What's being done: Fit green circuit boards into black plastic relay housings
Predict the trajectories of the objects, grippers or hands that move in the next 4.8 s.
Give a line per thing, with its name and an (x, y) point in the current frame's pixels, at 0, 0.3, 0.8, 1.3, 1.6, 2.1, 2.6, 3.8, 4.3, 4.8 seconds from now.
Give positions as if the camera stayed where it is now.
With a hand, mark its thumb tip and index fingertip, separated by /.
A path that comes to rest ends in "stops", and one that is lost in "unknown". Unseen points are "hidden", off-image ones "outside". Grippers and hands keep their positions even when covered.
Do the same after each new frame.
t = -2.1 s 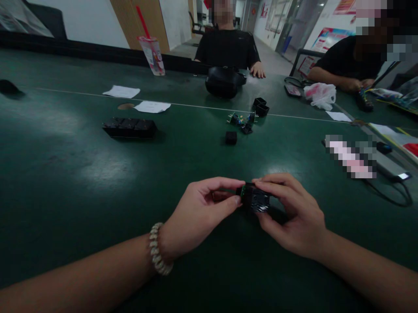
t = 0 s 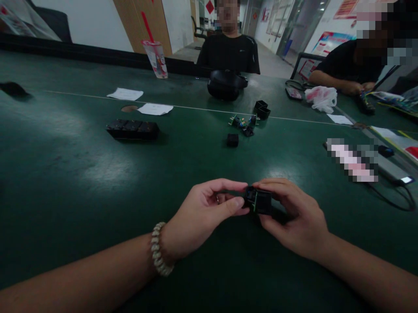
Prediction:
green circuit board with black base: (250, 199) (251, 200) (250, 200) (249, 199) (248, 201) (248, 201) (246, 190) (245, 190) (246, 191) (247, 193)
black plastic relay housing: (263, 202) (263, 204) (262, 204) (260, 204) (260, 205) (271, 202) (275, 185) (277, 185) (280, 187) (269, 195)
left hand: (251, 203)/(249, 189) (254, 213)/(250, 191) (253, 213)/(253, 188) (253, 213)/(253, 188) (253, 215)/(254, 189) (252, 211)/(250, 187) (240, 193)/(243, 178) (241, 194)/(244, 179) (243, 196)/(245, 180) (247, 200)/(244, 177)
right hand: (263, 209)/(256, 190) (264, 211)/(257, 194) (264, 209)/(254, 193) (263, 209)/(252, 191) (262, 211)/(252, 192) (266, 211)/(264, 186) (286, 194)/(267, 173) (291, 182)/(261, 175) (295, 180)/(266, 186) (274, 197)/(270, 178)

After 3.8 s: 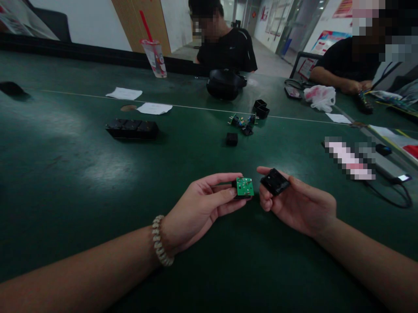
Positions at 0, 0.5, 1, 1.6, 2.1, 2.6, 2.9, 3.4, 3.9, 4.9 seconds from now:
green circuit board with black base: (244, 187) (245, 188) (245, 190) (242, 190) (243, 187) (243, 188) (242, 188) (242, 188) (242, 192) (242, 197)
black plastic relay housing: (275, 182) (278, 184) (267, 191) (259, 192) (278, 180) (272, 178) (269, 180) (268, 197) (256, 201) (254, 199)
left hand: (240, 191)/(243, 176) (241, 193)/(243, 177) (246, 197)/(243, 175) (244, 197)/(241, 180) (239, 191)/(240, 176) (241, 190)/(239, 178) (241, 190)/(239, 178) (242, 192)/(240, 180) (248, 202)/(249, 187) (245, 199)/(248, 183)
right hand: (288, 179)/(259, 173) (292, 176)/(264, 183) (272, 193)/(268, 175) (262, 207)/(261, 178) (286, 175)/(270, 167) (284, 177)/(268, 165) (270, 191)/(272, 171) (269, 210)/(274, 188) (260, 211)/(260, 191) (259, 208)/(255, 192)

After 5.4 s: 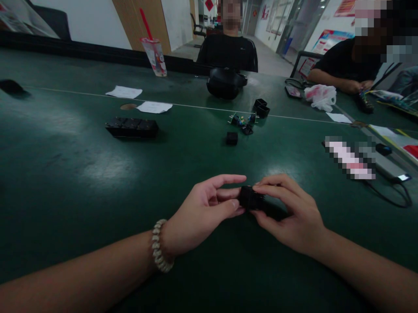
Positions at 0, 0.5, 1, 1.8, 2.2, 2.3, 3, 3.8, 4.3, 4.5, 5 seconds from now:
black plastic relay housing: (252, 198) (250, 202) (256, 207) (255, 197) (249, 195) (250, 195) (254, 193) (249, 195) (248, 198) (247, 198) (246, 193)
left hand: (248, 205)/(247, 181) (255, 216)/(244, 184) (244, 217)/(253, 199) (252, 209)/(248, 185) (249, 201)/(245, 182) (249, 202)/(245, 181) (242, 181)/(246, 182) (251, 207)/(248, 182) (252, 208)/(246, 185) (251, 207)/(245, 184) (247, 204)/(243, 180)
right hand: (258, 207)/(252, 192) (254, 211)/(250, 198) (261, 215)/(257, 200) (264, 204)/(258, 198) (259, 214)/(260, 180) (259, 212)/(262, 175) (259, 208)/(257, 186) (258, 208)/(254, 188) (254, 216)/(253, 184) (254, 216)/(251, 188) (256, 210)/(255, 187)

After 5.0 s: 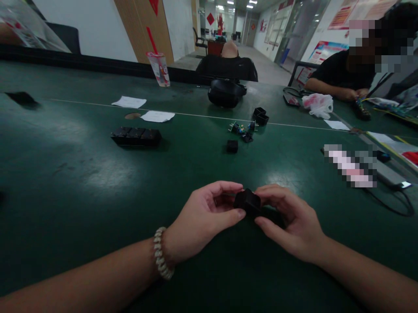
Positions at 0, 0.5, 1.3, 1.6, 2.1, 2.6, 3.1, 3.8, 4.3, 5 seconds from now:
black plastic relay housing: (248, 203) (248, 204) (250, 203) (251, 205) (254, 208) (254, 208) (252, 210) (255, 205) (254, 208) (251, 204)
left hand: (248, 215)/(244, 189) (248, 217)/(245, 190) (248, 209)/(244, 188) (247, 209)/(244, 190) (243, 206)/(246, 190) (248, 206)/(247, 192) (248, 212)/(245, 190) (248, 208)/(246, 194) (253, 219)/(248, 195) (250, 216)/(249, 197)
right hand: (257, 220)/(256, 197) (257, 220)/(254, 195) (260, 215)/(256, 199) (259, 218)/(256, 195) (259, 216)/(254, 198) (267, 213)/(257, 214) (263, 220)/(253, 195) (260, 215)/(255, 197) (260, 218)/(263, 193) (257, 222)/(253, 193)

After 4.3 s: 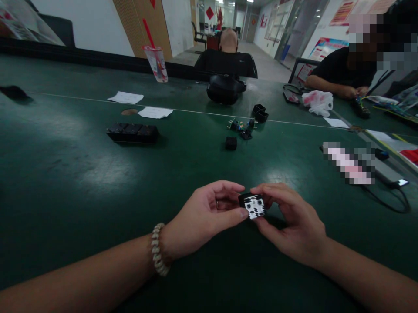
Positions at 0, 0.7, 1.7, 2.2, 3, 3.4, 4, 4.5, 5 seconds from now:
black plastic relay housing: (252, 205) (249, 202) (251, 207) (251, 205) (260, 189) (257, 192) (251, 203) stops
left hand: (251, 216)/(246, 193) (248, 214)/(247, 194) (249, 212)/(246, 192) (248, 209)/(246, 191) (237, 190)/(242, 187) (239, 192)/(242, 189) (249, 213)/(244, 190) (245, 213)/(245, 188) (239, 201)/(244, 186)
right hand: (258, 216)/(261, 190) (255, 219)/(251, 191) (263, 218)/(255, 188) (257, 221)/(252, 196) (269, 190)/(259, 187) (264, 199)/(261, 181) (255, 216)/(251, 194) (254, 218)/(254, 200) (262, 211)/(254, 206)

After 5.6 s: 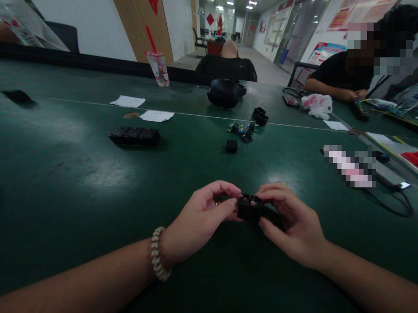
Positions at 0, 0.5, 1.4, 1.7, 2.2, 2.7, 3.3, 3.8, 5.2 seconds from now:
left hand: (245, 202)/(242, 196) (252, 214)/(245, 196) (246, 195)/(241, 195) (257, 214)/(246, 202) (258, 224)/(249, 210) (257, 224)/(250, 210) (251, 212)/(250, 193) (248, 215)/(248, 197) (248, 218)/(248, 202)
right hand: (259, 218)/(257, 200) (257, 218)/(258, 201) (259, 212)/(256, 200) (260, 211)/(256, 202) (259, 210)/(255, 203) (258, 212)/(250, 201) (258, 214)/(250, 197) (257, 215)/(252, 193) (252, 220)/(248, 208)

